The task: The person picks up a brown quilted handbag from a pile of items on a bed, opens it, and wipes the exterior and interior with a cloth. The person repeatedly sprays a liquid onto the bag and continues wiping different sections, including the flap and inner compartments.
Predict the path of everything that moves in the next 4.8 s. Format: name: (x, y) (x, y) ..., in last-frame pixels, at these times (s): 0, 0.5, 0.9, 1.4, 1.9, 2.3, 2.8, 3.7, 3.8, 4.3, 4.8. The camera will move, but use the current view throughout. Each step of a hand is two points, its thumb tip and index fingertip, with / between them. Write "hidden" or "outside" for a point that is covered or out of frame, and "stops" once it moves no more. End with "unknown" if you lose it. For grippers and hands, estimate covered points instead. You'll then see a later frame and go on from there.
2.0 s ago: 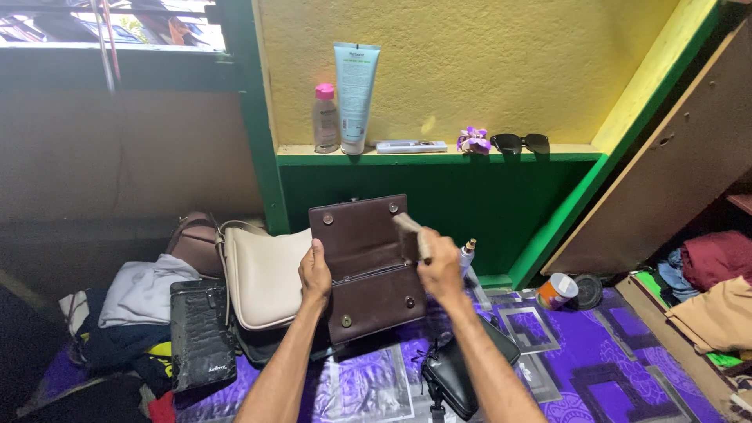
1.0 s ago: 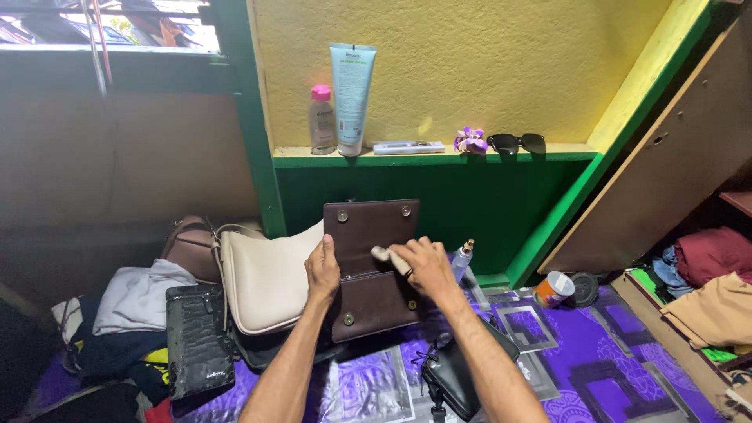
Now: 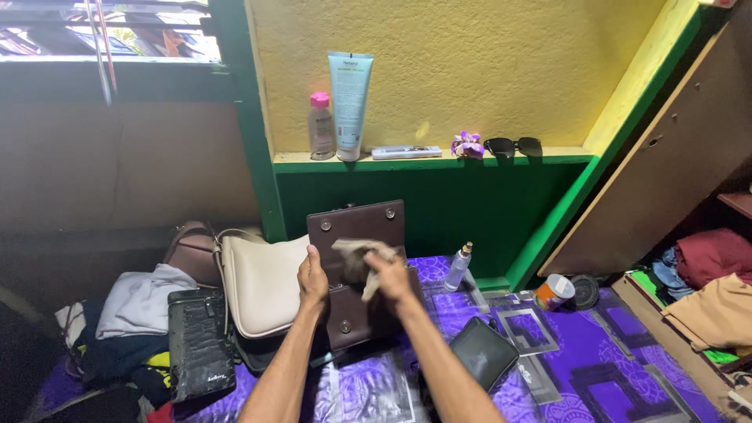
dark brown flap handbag: (361, 275) (363, 274) (358, 280) (351, 278) (364, 276) (365, 276) (375, 252) (366, 249) stops
beige wiping cloth: (365, 258) (406, 226) (355, 280) (405, 270) (396, 345) (394, 358) stops
left hand: (308, 244)/(327, 254) (308, 245)/(328, 254) (298, 251)/(318, 255) (306, 251)/(305, 253) (319, 251)/(322, 255) (320, 250)/(323, 253) (324, 219)/(323, 219) (345, 266)/(323, 249) (341, 265)/(321, 250) (336, 265)/(319, 252) (332, 266)/(318, 253)
right hand: (366, 254)/(366, 251) (402, 238)/(419, 215) (346, 304)/(327, 274) (424, 254)/(406, 250) (401, 332)/(405, 331) (404, 297)/(419, 293) (405, 275)/(412, 273) (408, 260)/(407, 267) (411, 260)/(408, 266) (452, 264)/(483, 262) (460, 258)/(472, 252)

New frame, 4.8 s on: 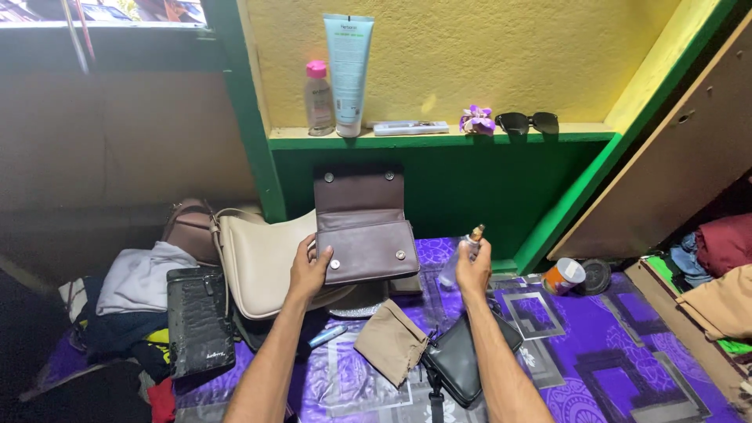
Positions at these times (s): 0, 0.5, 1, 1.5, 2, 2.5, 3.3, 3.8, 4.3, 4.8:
beige wiping cloth: (391, 342) (391, 342) (391, 342) (391, 342) (391, 342) (391, 342) (391, 342) (391, 339) (402, 318) (409, 245)
clear spray bottle with gold nozzle: (461, 258) (412, 282) (395, 289) (384, 301) (402, 294) (453, 271) stops
right hand: (463, 241)/(476, 235) (416, 246)/(393, 244) (400, 254)/(383, 239) (367, 278)/(373, 243) (394, 277)/(396, 249) (446, 257)/(463, 227) (440, 261)/(467, 236) (395, 312)/(405, 303) (398, 300)/(403, 300) (406, 258)/(417, 253)

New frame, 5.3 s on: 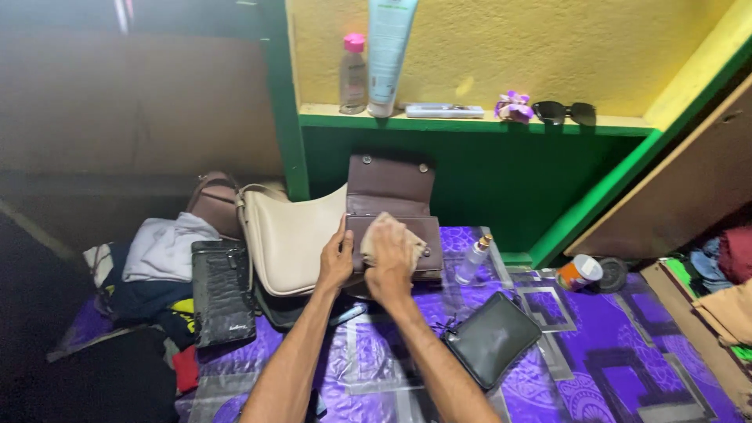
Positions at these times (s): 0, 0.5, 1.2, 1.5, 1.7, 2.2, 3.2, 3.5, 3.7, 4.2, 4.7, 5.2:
beige wiping cloth: (391, 242) (391, 241) (382, 241) (374, 243) (407, 235) (405, 249) (422, 255) (381, 249) (367, 244) (431, 237) (412, 247) (375, 265)
left hand: (349, 232)/(346, 214) (342, 234)/(341, 220) (339, 233)/(336, 218) (338, 234)/(336, 217) (340, 233)/(338, 217) (338, 232)/(339, 218) stops
right hand: (376, 272)/(374, 226) (393, 274)/(365, 236) (369, 272)/(354, 228) (371, 274)/(345, 235) (405, 272)/(380, 236) (396, 277)/(383, 238) (415, 288)/(398, 241) (374, 274)/(352, 236) (359, 264)/(335, 233) (424, 261)/(402, 227) (397, 273)/(388, 229) (374, 296)/(351, 252)

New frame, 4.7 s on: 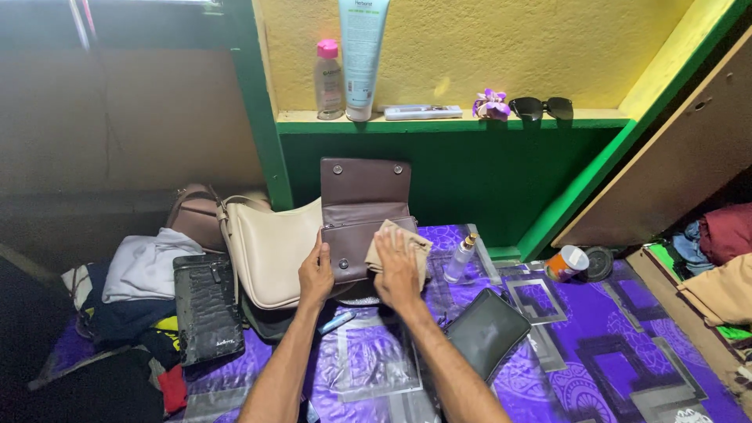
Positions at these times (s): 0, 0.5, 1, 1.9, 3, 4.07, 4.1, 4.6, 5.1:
beige wiping cloth: (398, 251) (362, 272) (424, 231) (387, 280) (354, 264) (424, 219) (427, 215) (364, 251) (395, 262)
left hand: (323, 242)/(322, 226) (321, 243)/(321, 229) (323, 243)/(320, 229) (324, 241)/(324, 228) (290, 240)/(319, 230) (327, 235)/(322, 230) stops
right hand: (387, 277)/(375, 234) (365, 302)/(339, 260) (435, 215)/(429, 211) (382, 313)/(360, 273) (358, 298)/(322, 270) (423, 233)/(420, 210) (426, 225)/(426, 203) (360, 284)/(331, 246) (404, 296)/(365, 264)

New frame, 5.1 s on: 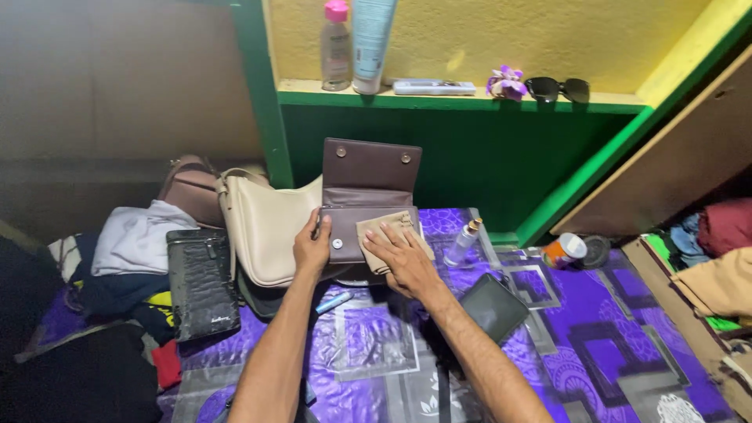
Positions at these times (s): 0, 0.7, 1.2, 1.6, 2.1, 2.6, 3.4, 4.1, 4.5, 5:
beige wiping cloth: (392, 241) (428, 194) (413, 246) (423, 236) (391, 237) (361, 250) (437, 215) (360, 223) (338, 214) (419, 201)
left hand: (327, 215)/(317, 206) (326, 215)/(316, 207) (328, 214)/(319, 206) (323, 214)/(319, 204) (310, 215)/(323, 204) (304, 217)/(322, 203) (315, 213)/(321, 203) (300, 215)/(322, 211) (298, 217)/(320, 225) (324, 216)/(318, 204)
right hand: (400, 275)/(362, 242) (429, 222)/(415, 184) (410, 278)/(409, 243) (426, 265)/(420, 226) (373, 265)/(368, 222) (355, 286)/(334, 242) (439, 220)/(444, 217) (345, 255)/(336, 210) (312, 206)/(320, 203) (419, 199)/(422, 197)

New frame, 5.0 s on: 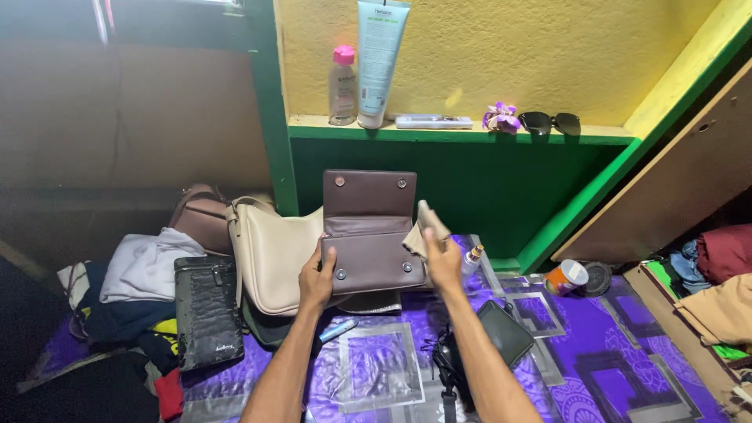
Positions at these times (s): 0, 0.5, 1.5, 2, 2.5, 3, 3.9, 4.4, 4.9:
beige wiping cloth: (425, 230) (347, 259) (376, 275) (409, 242) (354, 283) (415, 286) (387, 284) (447, 221) (365, 269)
left hand: (332, 247)/(325, 234) (307, 248)/(330, 255) (318, 244)/(322, 231) (318, 244)/(323, 233) (320, 244)/(324, 234) (321, 244)/(324, 234) (318, 248)/(321, 237) stops
right hand: (426, 229)/(428, 227) (338, 290)/(323, 250) (364, 309)/(351, 265) (415, 235)/(413, 240) (350, 318)/(318, 285) (425, 318)/(393, 295) (372, 322)/(367, 272) (442, 238)/(451, 216) (347, 306)/(343, 256)

